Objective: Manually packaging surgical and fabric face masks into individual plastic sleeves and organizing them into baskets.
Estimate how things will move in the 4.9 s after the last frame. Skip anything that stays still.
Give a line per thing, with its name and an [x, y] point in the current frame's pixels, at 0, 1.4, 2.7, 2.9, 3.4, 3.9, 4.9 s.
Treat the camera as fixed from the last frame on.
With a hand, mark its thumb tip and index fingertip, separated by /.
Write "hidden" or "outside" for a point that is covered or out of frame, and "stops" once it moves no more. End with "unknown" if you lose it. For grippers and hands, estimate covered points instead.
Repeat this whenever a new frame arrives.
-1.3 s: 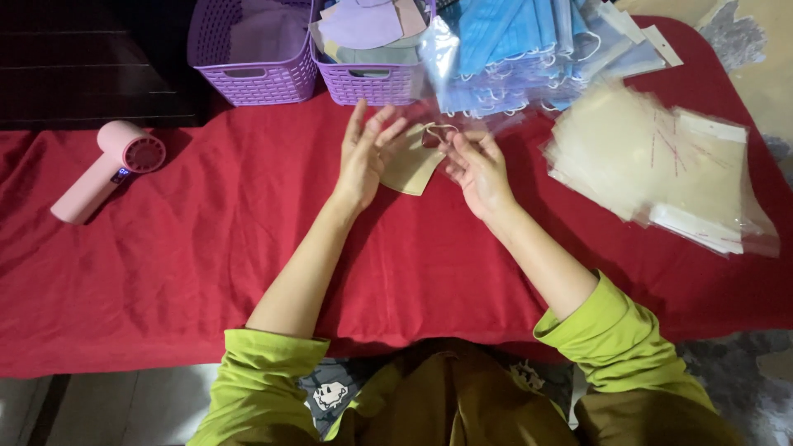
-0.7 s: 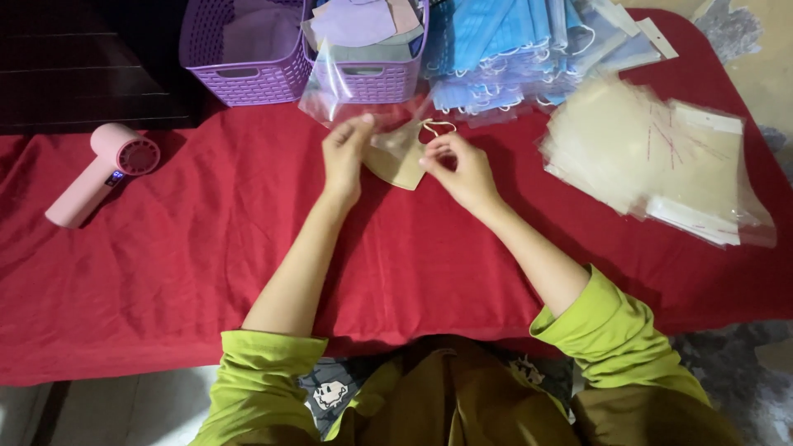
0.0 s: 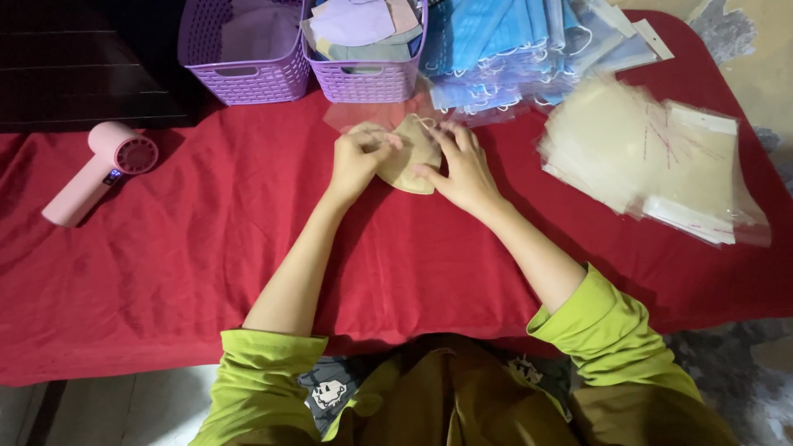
beige fabric face mask: [409, 156] [437, 129] [447, 129] [419, 143] [426, 141] [441, 128] [461, 106]
clear plastic sleeve: [372, 119] [344, 119] [362, 120] [357, 120] [353, 122] [357, 124] [366, 123]
left hand: [393, 149]/[398, 141] [365, 117]/[355, 104] [369, 119]/[352, 97] [365, 119]/[349, 97] [374, 119]/[357, 99] [383, 124]/[363, 89] [398, 133]/[374, 94]
right hand: [418, 170]/[429, 129] [456, 131]/[455, 121] [467, 117]/[459, 118] [434, 142]/[433, 138] [445, 143]/[447, 119] [456, 136]/[458, 129] [456, 134]/[452, 128]

